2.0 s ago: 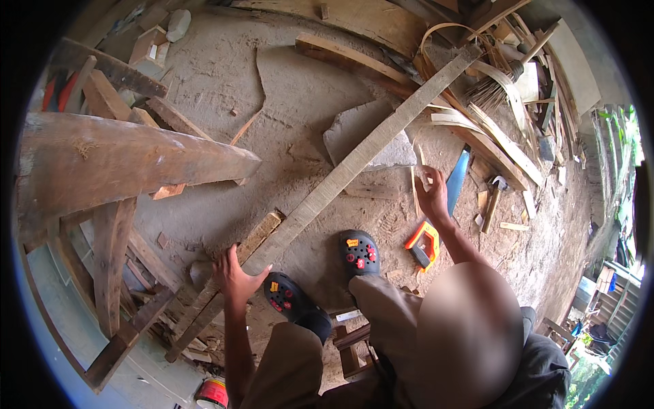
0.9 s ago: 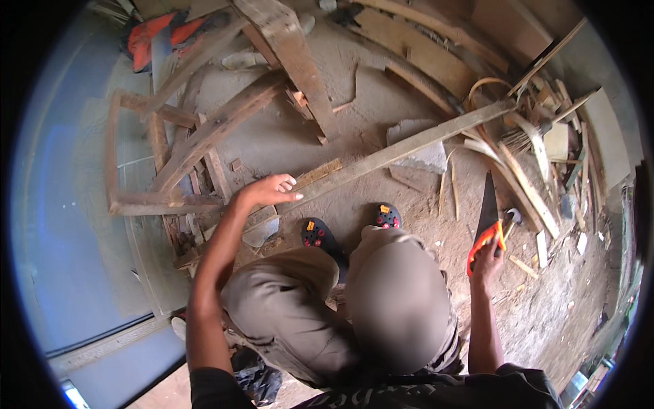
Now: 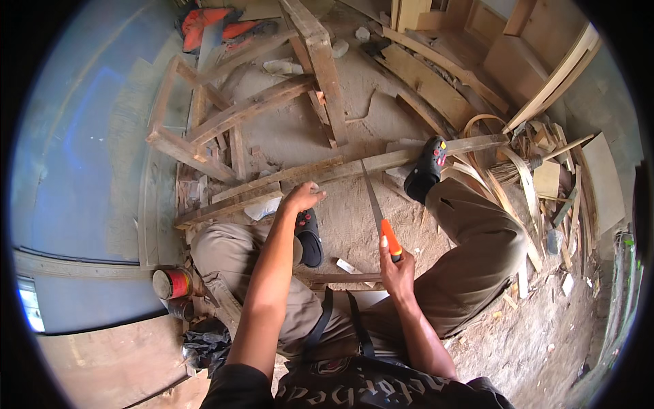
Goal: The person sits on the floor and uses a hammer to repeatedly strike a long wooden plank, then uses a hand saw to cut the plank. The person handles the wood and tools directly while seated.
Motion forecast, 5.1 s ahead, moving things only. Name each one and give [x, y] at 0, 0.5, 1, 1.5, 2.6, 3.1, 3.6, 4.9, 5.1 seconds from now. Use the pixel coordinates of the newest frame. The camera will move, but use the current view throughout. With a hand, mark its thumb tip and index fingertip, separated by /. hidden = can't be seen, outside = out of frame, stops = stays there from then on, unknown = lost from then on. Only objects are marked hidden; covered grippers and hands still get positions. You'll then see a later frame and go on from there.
hand saw with orange handle: [381, 217] [370, 209] [365, 211] [366, 215] [362, 213] [361, 209] [361, 204] [366, 214] [361, 196]
left hand: [326, 195]/[316, 188] [337, 169]/[325, 160] [345, 172]/[332, 163] [349, 174]/[337, 164] [351, 173]/[337, 163] [352, 174]/[337, 164] [341, 166]/[336, 166] stops
right hand: [381, 241]/[383, 260] [373, 244]/[378, 261] [365, 245]/[369, 259] [368, 251]/[374, 261] [365, 249]/[372, 259] [367, 243]/[374, 254] [365, 238]/[371, 249] [373, 244]/[373, 247] [372, 232]/[370, 237]

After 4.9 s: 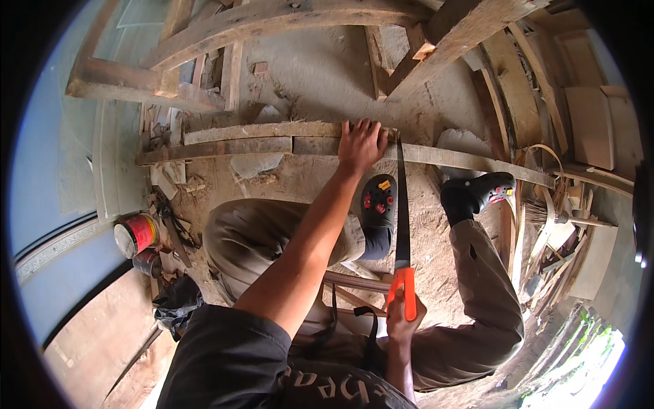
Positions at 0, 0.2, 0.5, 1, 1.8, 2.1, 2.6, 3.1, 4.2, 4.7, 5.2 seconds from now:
hand saw with orange handle: [404, 235] [405, 204] [408, 202] [403, 215] [403, 213] [403, 188] [399, 231] [403, 221] [397, 244] [399, 226] [398, 201]
right hand: [401, 280]/[396, 275] [403, 259]/[396, 258] [407, 256]/[399, 262] [404, 268]/[400, 275] [399, 263]/[394, 272] [398, 249]/[392, 250] [391, 271]/[389, 269] [400, 264]/[394, 268] [387, 297]/[386, 297] [392, 270]/[389, 277] [392, 263]/[389, 267]

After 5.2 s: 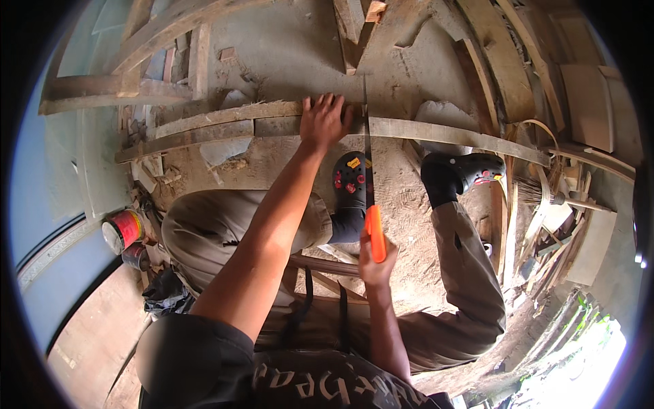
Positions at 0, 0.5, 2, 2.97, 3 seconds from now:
hand saw with orange handle: [370, 179] [368, 214] [366, 226] [371, 244] [373, 244]
small pale gray concrete chunk: [225, 149] [225, 149] [234, 140] [240, 160] [246, 159]
left hand: [349, 109]/[339, 103] [350, 107]/[341, 99] [225, 141]/[210, 146] [235, 158]/[222, 161] [237, 157]/[226, 159]
right hand: [365, 246]/[362, 250] [360, 264]/[358, 263] [350, 280]/[358, 289] [362, 294]/[368, 303] [363, 292]/[368, 301]

